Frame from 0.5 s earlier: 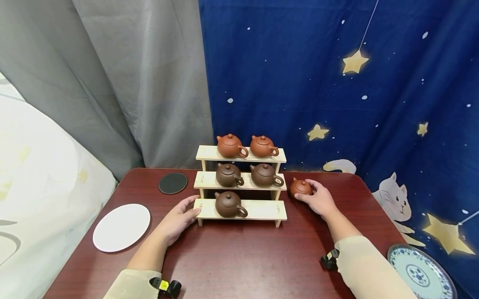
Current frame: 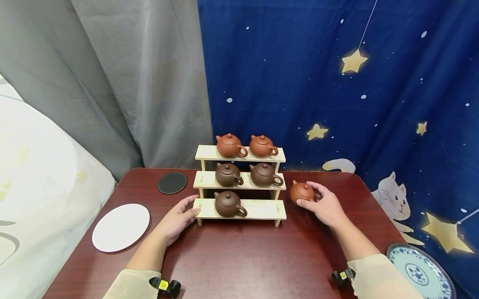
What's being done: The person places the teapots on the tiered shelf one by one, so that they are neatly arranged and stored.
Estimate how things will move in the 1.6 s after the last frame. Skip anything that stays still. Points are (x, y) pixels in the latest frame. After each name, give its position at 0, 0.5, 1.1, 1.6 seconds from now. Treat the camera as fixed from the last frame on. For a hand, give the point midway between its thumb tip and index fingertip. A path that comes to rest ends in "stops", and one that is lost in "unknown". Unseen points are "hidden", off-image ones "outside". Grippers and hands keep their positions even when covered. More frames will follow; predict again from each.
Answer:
reddish-brown clay teapot: (302, 193) (294, 199) (272, 204) (264, 204)
right hand: (298, 191) (290, 198) (267, 203) (260, 204)

